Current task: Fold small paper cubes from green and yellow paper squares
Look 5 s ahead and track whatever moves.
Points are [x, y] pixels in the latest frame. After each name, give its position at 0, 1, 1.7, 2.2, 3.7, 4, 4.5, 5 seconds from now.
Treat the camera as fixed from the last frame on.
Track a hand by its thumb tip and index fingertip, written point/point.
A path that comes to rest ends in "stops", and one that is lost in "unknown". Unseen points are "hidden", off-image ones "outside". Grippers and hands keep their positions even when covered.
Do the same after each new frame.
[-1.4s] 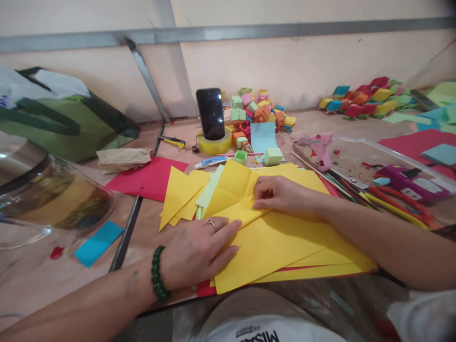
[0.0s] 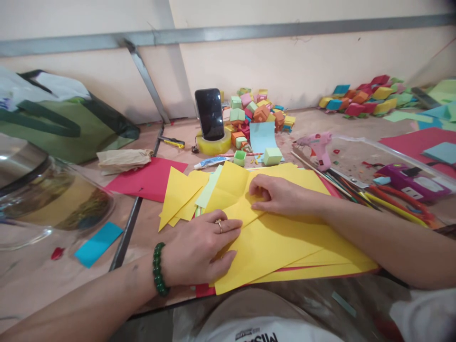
left hand: [234, 249]/[240, 240] [236, 260]/[247, 233] [242, 263]/[245, 237] [244, 267]/[246, 233] [237, 261]/[244, 242] stops
right hand: [253, 207]/[253, 199] [274, 199]/[265, 200] [285, 203]/[290, 214] [285, 209]/[283, 218] [264, 218]/[263, 219] [260, 218]/[263, 222] [247, 212]/[253, 210] [249, 211]/[256, 212]

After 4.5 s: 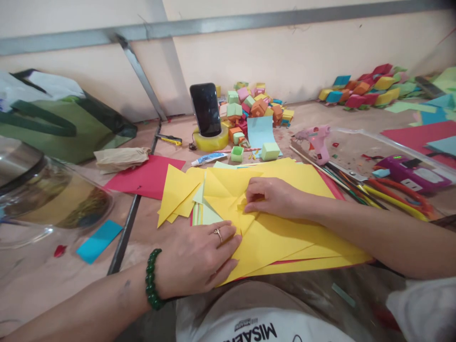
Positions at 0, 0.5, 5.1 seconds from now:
left hand: [234, 258]/[238, 243] [235, 257]/[241, 237] [226, 236]/[234, 222]

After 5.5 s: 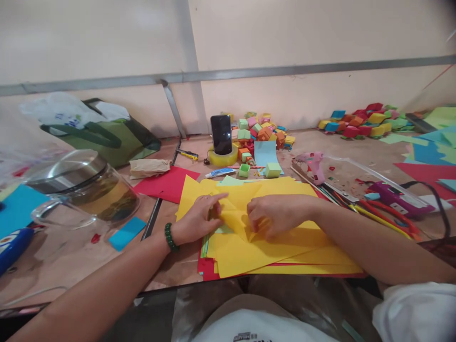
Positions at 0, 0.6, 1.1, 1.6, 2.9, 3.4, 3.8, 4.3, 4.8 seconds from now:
creased yellow paper square: [241, 209] [246, 213] [236, 197] stops
left hand: [217, 219]/[229, 206] [216, 228]/[225, 232] [226, 223]/[230, 224] [226, 239]/[236, 233] [235, 253]/[243, 225] stops
right hand: [267, 236]/[257, 234] [271, 236]/[275, 224] [265, 209]/[265, 217] [269, 210]/[263, 221] [247, 207]/[255, 206] [249, 205]/[257, 205] stops

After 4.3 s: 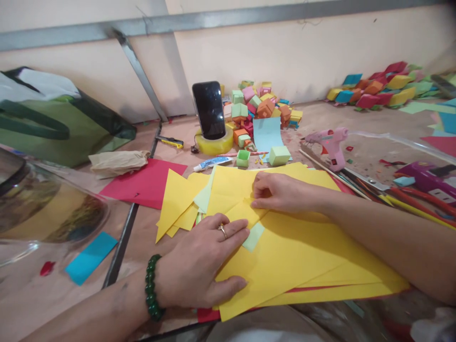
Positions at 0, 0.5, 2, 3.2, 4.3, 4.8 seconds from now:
left hand: [239, 279]/[249, 233] [239, 281]/[249, 236] [268, 264]/[262, 227] [257, 263]/[254, 237] [250, 258]/[254, 234] [249, 251]/[250, 239]
right hand: [253, 203]/[260, 204] [252, 203]/[259, 204] [272, 203]/[263, 176] [262, 217]/[260, 195] [259, 209]/[267, 194] [292, 178]/[271, 169]

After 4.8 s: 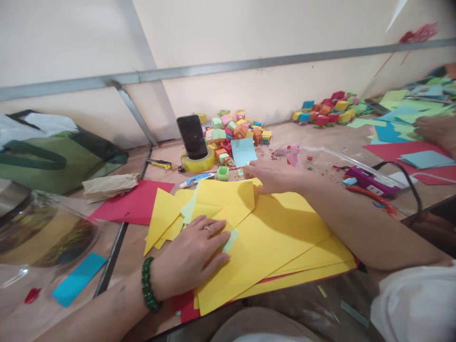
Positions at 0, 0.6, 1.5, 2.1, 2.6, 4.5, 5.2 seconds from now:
creased yellow paper square: [223, 205] [217, 212] [223, 217] [224, 217] [224, 217] [226, 213] [226, 210]
left hand: [226, 252]/[228, 243] [206, 229]/[210, 231] [230, 268]/[231, 257] [226, 264]/[232, 260] [223, 265]/[234, 257] [219, 269]/[233, 268] [211, 236]/[214, 242]
right hand: [262, 187]/[246, 181] [248, 227]/[239, 234] [248, 228]/[253, 227] [242, 223]/[248, 221] [241, 223]/[249, 220] [261, 201]/[245, 183] [264, 212]/[238, 197]

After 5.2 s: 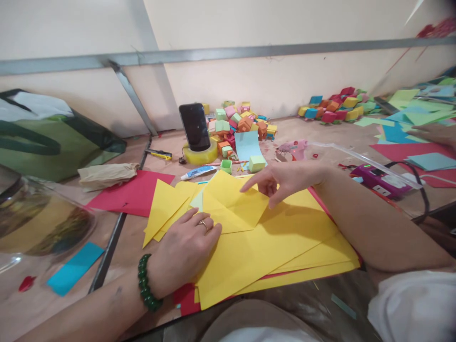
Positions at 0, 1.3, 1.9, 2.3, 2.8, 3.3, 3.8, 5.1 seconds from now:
creased yellow paper square: [229, 204] [224, 210] [222, 211] [221, 211] [221, 208] [221, 206] [223, 206] [226, 207]
left hand: [214, 230]/[216, 236] [222, 259]/[230, 253] [224, 263]/[234, 248] [222, 262]/[234, 251] [219, 261]/[231, 256] [220, 260]/[234, 255] [219, 260]/[234, 255] [220, 259]/[236, 253]
right hand: [269, 208]/[242, 191] [242, 220]/[248, 218] [229, 217]/[237, 212] [229, 217]/[237, 213] [229, 217]/[235, 212] [229, 215]/[229, 206] [240, 220]/[224, 189] [253, 204]/[258, 201]

